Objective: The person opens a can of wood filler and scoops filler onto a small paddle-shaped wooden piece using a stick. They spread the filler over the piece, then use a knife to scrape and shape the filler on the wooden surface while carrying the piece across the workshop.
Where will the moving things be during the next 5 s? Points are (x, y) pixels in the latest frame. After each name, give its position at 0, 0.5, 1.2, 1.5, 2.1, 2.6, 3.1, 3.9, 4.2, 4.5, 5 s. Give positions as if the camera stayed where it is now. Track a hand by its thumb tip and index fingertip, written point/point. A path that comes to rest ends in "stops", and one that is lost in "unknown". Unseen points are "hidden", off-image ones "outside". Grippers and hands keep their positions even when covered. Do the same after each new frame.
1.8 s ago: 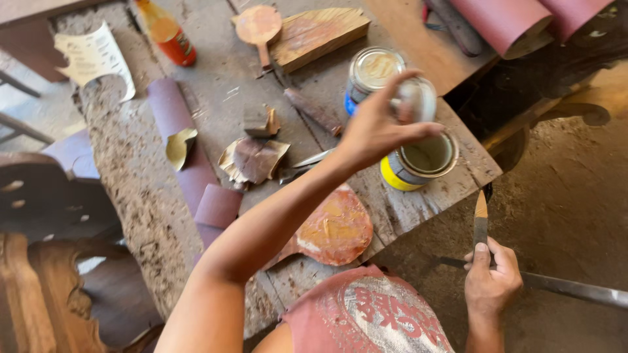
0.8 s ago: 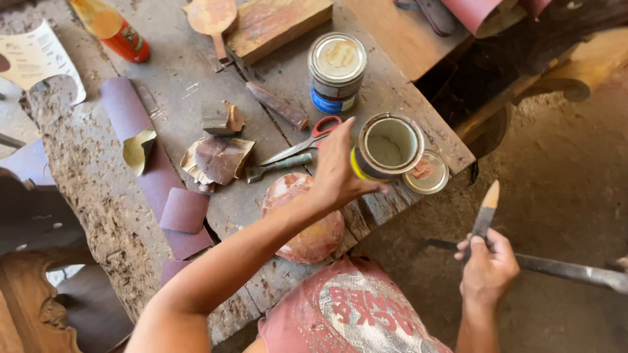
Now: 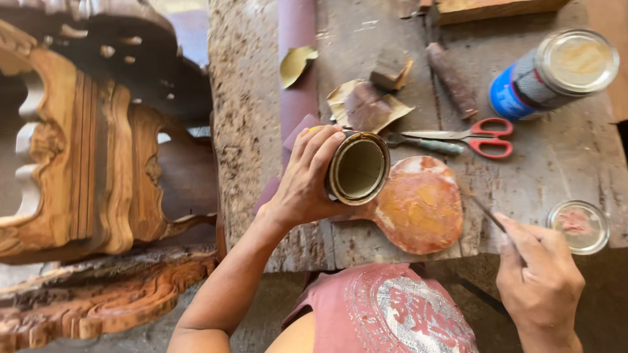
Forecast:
yellow and black filler can: (353, 166) (341, 178) (339, 182) (337, 181) (341, 177) (349, 155) (372, 162) hidden hidden hidden hidden
flat pointed putty blade: (485, 211) (340, 180) (336, 182) (338, 182) (426, 213) (486, 226) (472, 216) hidden hidden hidden hidden
left hand: (360, 197)/(340, 138) (345, 217)/(329, 144) (340, 219)/(332, 152) (343, 218)/(331, 152) (356, 211)/(324, 151) (363, 186)/(326, 127) (374, 209)/(329, 156) outside outside outside outside
right hand: (508, 242)/(510, 228) (371, 205)/(367, 176) (353, 210)/(356, 196) (353, 202)/(352, 181) (467, 233)/(463, 224) (509, 242)/(510, 230) (495, 261)/(510, 271) outside outside outside outside

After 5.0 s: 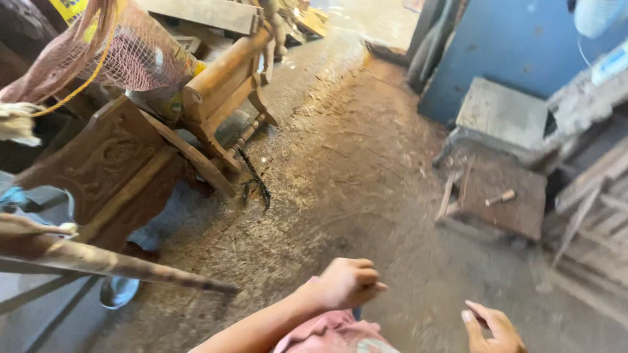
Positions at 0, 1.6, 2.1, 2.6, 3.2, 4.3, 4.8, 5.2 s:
left hand: (382, 289)/(369, 287) outside outside outside outside outside outside outside
right hand: (462, 299)/(467, 288) outside unknown

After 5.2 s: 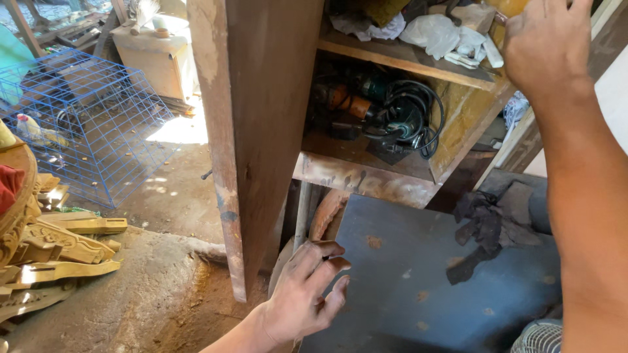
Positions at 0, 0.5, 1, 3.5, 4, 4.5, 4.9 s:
wooden cabinet door: (257, 123) (257, 123) (257, 123) (257, 123) (231, 112) (435, 77) (435, 78)
thin wooden stick: hidden (514, 2) (460, 139) (478, 249) (510, 174) (565, 197) (476, 220)
narrow red sandpaper roll: (519, 27) (540, 5) (459, 185) (516, 45) (516, 45) hidden hidden
left hand: (342, 283)/(344, 268) (360, 268)/(360, 252) (437, 184)/(431, 172) (569, 28)/(559, 2) (241, 200)/(214, 193) (576, 117)/(565, 54) (592, 37)/outside

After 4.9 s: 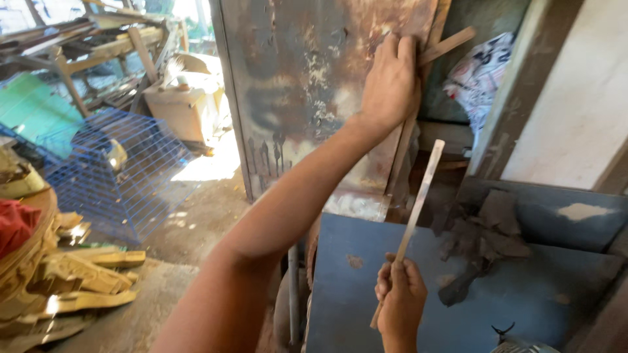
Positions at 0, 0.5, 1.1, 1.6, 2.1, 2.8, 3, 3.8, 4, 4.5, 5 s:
thin wooden stick: (411, 226) (160, 335) hidden hidden hidden hidden hidden hidden hidden hidden hidden
left hand: (439, 48)/(431, 6) (127, 326)/(127, 323) unknown
right hand: (397, 256)/(384, 254) outside unknown

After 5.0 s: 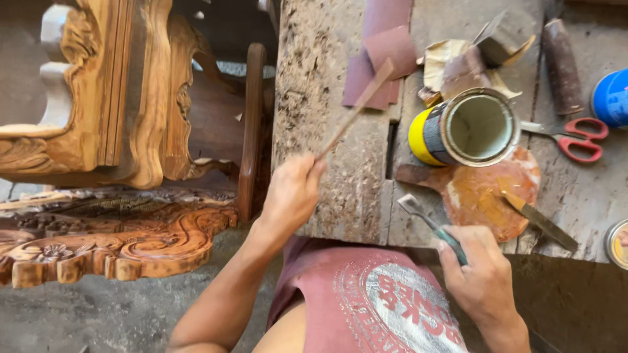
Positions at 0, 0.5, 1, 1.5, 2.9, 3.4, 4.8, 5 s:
thin wooden stick: (339, 132) (324, 198) (327, 195) (322, 206) (326, 209) (326, 208) (336, 210) (335, 214)
green-handled chisel: (434, 227) (366, 174) (343, 161) (345, 171) (340, 197) (351, 188) (380, 169) (381, 151)
left hand: (324, 161)/(316, 164) (308, 217)/(305, 233) (319, 202)/(313, 215) (314, 214)/(312, 229) (320, 217)/(310, 242) (319, 217)/(306, 242) (327, 231)/(319, 251) (327, 233)/(320, 252)
right hand: (442, 242)/(448, 228) (358, 171)/(372, 164) (337, 147)/(342, 165) (348, 155)/(341, 176) (320, 188)/(326, 191) (342, 180)/(340, 186) (369, 143)/(370, 157) (369, 149)/(364, 159)

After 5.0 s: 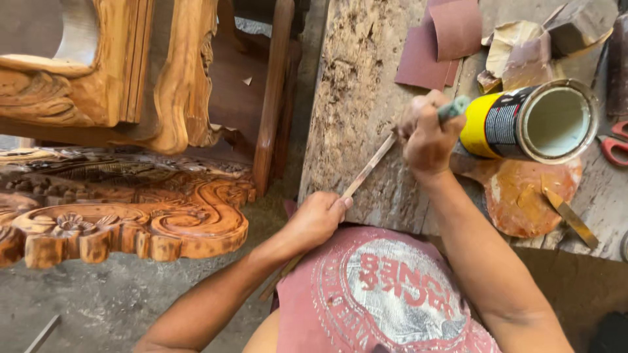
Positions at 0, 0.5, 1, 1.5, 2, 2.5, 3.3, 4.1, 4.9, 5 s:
thin wooden stick: (357, 182) (357, 187) (358, 185) (363, 181) (358, 178) (363, 176) (358, 188) (365, 185) (363, 197) (364, 196)
green-handled chisel: (446, 112) (440, 148) (460, 135) (471, 135) (455, 128) (454, 122) (406, 183) (458, 127) (442, 170) (434, 181)
left hand: (348, 201)/(337, 221) (348, 199)/(336, 221) (347, 196)/(333, 217) (354, 201)/(342, 215) (346, 196)/(337, 207) (349, 202)/(337, 209) (351, 206)/(342, 212) (357, 203)/(348, 208) (362, 211)/(349, 226) (363, 210)/(350, 226)
right hand: (417, 112)/(407, 123) (417, 131)/(410, 152) (431, 132)/(419, 158) (447, 110)/(445, 130) (433, 111)/(427, 136) (431, 107)/(424, 128) (386, 158)/(377, 168) (440, 116)/(419, 133) (419, 152)/(411, 166) (395, 158)/(397, 167)

